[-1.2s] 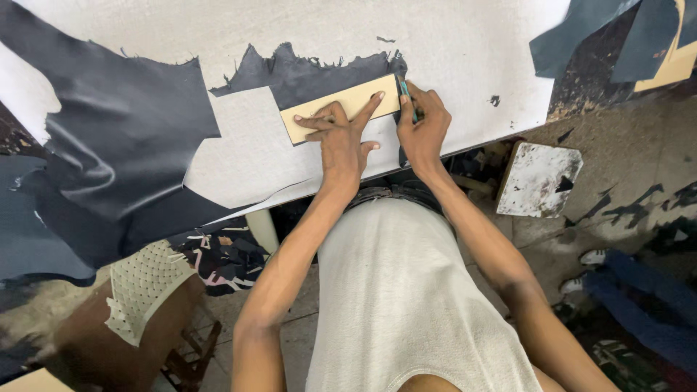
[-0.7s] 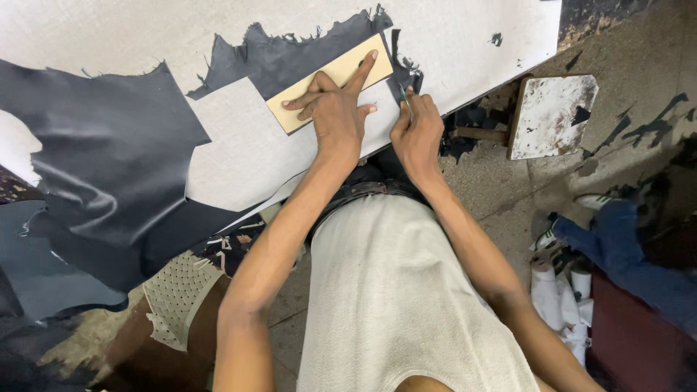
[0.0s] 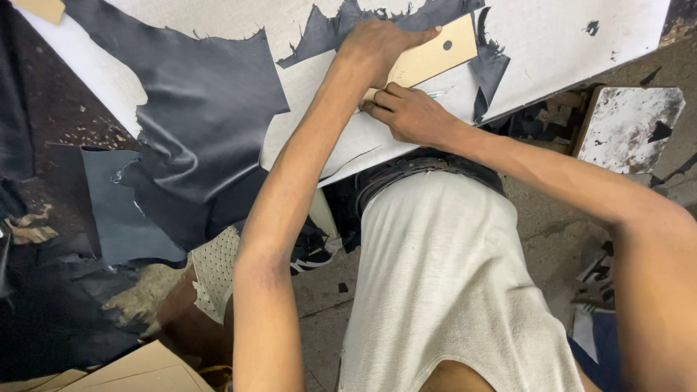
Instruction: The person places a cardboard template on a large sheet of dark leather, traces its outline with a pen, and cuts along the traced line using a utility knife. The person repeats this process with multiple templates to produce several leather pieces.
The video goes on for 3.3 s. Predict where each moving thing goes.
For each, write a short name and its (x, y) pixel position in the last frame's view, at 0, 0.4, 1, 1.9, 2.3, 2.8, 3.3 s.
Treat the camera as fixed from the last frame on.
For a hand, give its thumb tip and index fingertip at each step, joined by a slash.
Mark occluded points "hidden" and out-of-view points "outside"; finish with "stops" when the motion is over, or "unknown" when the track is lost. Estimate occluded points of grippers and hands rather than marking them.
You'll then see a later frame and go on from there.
rectangular cardboard template with a hole: (423, 61) (423, 61) (423, 61) (405, 76) (525, 83) outside outside
teal utility knife: (429, 96) (464, 70) (498, 90) (542, 126) (559, 141) (525, 115) (528, 109)
small dark leather scrap: (489, 72) (489, 72) (489, 72) (520, 129) hidden hidden hidden
long jagged dark leather offcut: (343, 26) (343, 26) (343, 26) (343, 26) (343, 26) (343, 26) (391, 72)
left hand: (388, 71)/(434, 28) (374, 70)/(423, 39) (437, 72)/(454, 40) (445, 85)/(450, 39) (589, 54)/(576, 33) (362, 20)/(336, 5) (440, 71)/(422, 74)
right hand: (389, 120)/(364, 109) (424, 103)/(400, 93) (494, 87)/(495, 68) (540, 167)/(541, 163) (565, 153)/(561, 139) (532, 131)/(521, 117) (538, 127)/(516, 112)

